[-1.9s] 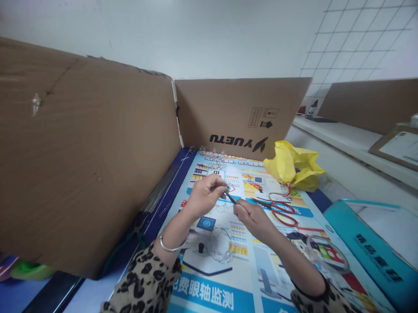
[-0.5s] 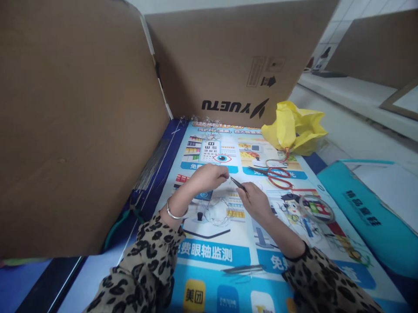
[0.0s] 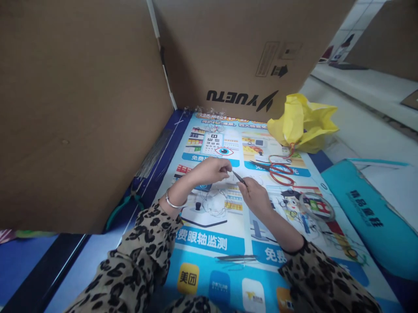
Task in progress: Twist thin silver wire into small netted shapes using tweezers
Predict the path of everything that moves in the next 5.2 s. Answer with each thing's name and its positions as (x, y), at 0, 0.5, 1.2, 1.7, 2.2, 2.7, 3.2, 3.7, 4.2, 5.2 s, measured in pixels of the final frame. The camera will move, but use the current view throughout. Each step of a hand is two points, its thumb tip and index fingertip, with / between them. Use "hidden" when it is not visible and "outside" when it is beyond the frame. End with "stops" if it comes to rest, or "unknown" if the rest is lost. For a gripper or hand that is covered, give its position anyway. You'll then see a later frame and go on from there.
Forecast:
small dark needle-nose pliers: (240, 179) (241, 185) (239, 189) (238, 189) (238, 191) (237, 191) (236, 192) (235, 193) (233, 192) (234, 188)
small silver wire netted piece: (231, 173) (219, 172) (216, 186) (222, 186) (224, 188) (223, 189) (221, 186) (220, 187) (221, 189) (223, 189)
left hand: (226, 175)/(231, 173) (214, 172)/(216, 173) (210, 186)/(211, 185) (215, 192)/(220, 188) (218, 193)/(219, 192) (217, 194)/(219, 193) (212, 192)/(216, 189) (214, 191)/(216, 189) (217, 191)/(218, 186) (219, 190)/(222, 189)
right hand: (240, 183)/(240, 184) (240, 189)/(242, 190) (238, 192)/(242, 194) (237, 193)/(241, 194) (237, 193)/(242, 195) (237, 194)/(242, 195) (235, 194)/(241, 194) (234, 196)/(240, 195) (233, 194)/(240, 194) (234, 191)/(240, 192)

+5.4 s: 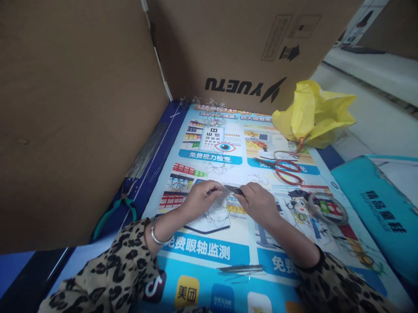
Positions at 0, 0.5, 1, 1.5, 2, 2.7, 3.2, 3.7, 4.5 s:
small dark needle-nose pliers: (235, 190) (242, 186) (238, 186) (234, 194) (236, 190) (232, 190) (233, 186) (227, 185) (236, 187)
right hand: (236, 194)/(242, 194) (244, 189)/(252, 189) (241, 190)/(249, 190) (233, 196)/(239, 200) (236, 195)/(242, 195) (233, 193)/(241, 194) (232, 190)/(238, 190) (227, 189)/(232, 190) (235, 192)/(235, 189)

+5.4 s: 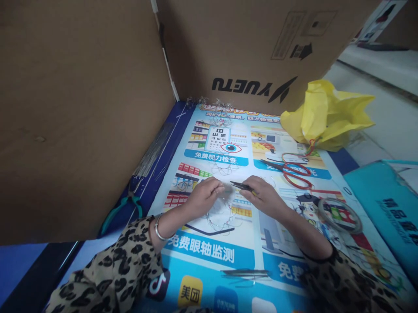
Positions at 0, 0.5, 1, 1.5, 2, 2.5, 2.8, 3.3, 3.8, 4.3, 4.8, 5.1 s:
small dark needle-nose pliers: (242, 186) (237, 192) (238, 190) (242, 192) (239, 197) (241, 195) (241, 195) (240, 198) (239, 197) (240, 197) (239, 199) (236, 211)
small silver wire netted piece: (227, 189) (226, 193) (228, 193) (225, 195) (227, 195) (227, 193) (227, 192) (228, 195) stops
left hand: (223, 188)/(220, 195) (224, 191)/(224, 195) (222, 195)/(224, 198) (222, 197)/(222, 199) (223, 191)/(226, 195) (225, 195)/(224, 198) (223, 201)/(224, 197) (222, 199)/(226, 200) (220, 201)/(225, 201) (221, 201)/(224, 202) (225, 195)/(224, 200) (224, 193)/(224, 200)
right hand: (240, 191)/(242, 190) (236, 197)/(238, 193) (238, 194)/(242, 193) (239, 197)/(244, 195) (240, 200)/(244, 198) (240, 198)/(244, 197) (240, 198)/(244, 196) (238, 200)/(244, 198) (238, 200)/(244, 198) (239, 200)/(244, 198) (235, 204)/(239, 204) (232, 215)/(228, 208)

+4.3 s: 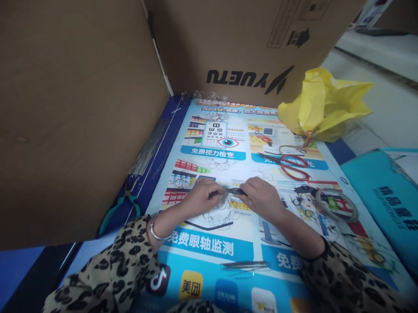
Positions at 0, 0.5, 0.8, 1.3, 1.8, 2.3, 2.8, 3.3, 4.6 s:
small dark needle-nose pliers: (238, 191) (237, 194) (234, 206) (226, 221) (228, 223) (228, 225) (228, 225) (229, 223) (236, 195)
small silver wire netted piece: (225, 191) (223, 192) (224, 192) (226, 194) (228, 198) (227, 199) (227, 199) (227, 200) (224, 198)
left hand: (219, 197)/(222, 197) (223, 190)/(222, 195) (222, 189)/(222, 195) (223, 189)/(223, 195) (223, 198)/(225, 200) (217, 201)/(222, 201) stops
right hand: (237, 195)/(242, 192) (233, 198)/(237, 199) (229, 210)/(226, 203) (226, 221)/(229, 217) (229, 219)/(230, 217) (230, 219)/(231, 218) (229, 220)/(231, 217) (229, 218)/(231, 216) (241, 193)/(245, 192)

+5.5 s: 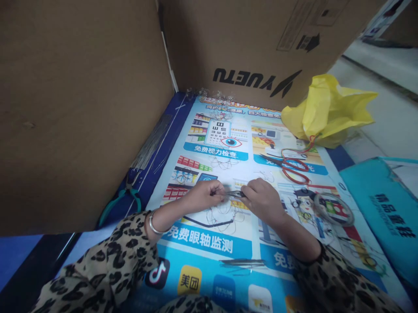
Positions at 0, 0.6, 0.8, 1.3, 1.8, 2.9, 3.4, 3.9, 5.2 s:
small dark needle-nose pliers: (238, 194) (238, 193) (238, 192) (244, 194) (240, 194) (233, 195) (233, 192) (232, 189) (231, 187)
small silver wire netted piece: (227, 194) (227, 193) (226, 192) (227, 191) (225, 192) (223, 194) (221, 191) (221, 188) (219, 187)
left hand: (221, 197)/(222, 199) (220, 196)/(221, 201) (218, 196)/(221, 201) (217, 193)/(217, 199) (219, 194)/(218, 199) (217, 197)/(221, 200) (218, 194)/(219, 196) (217, 192)/(219, 194) (216, 189)/(216, 192)
right hand: (240, 195)/(244, 194) (238, 194)/(243, 194) (236, 195)/(242, 194) (243, 195)/(245, 191) (246, 196)/(246, 191) (247, 196)/(238, 187) (246, 191)/(236, 182) (244, 186)/(235, 181) (243, 185)/(239, 182)

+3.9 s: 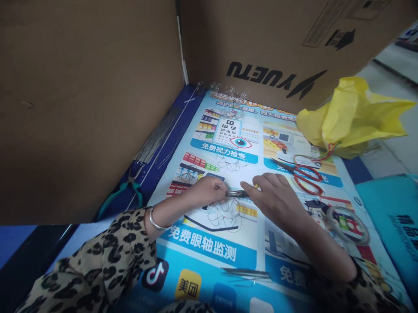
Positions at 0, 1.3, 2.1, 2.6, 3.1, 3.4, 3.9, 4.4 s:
right hand: (253, 192)/(244, 186) (252, 191)/(247, 187) (253, 190)/(247, 183) (252, 192)/(247, 187) (250, 192)/(249, 193) (250, 191)/(248, 193) (251, 191)/(247, 188) (252, 191)/(249, 192)

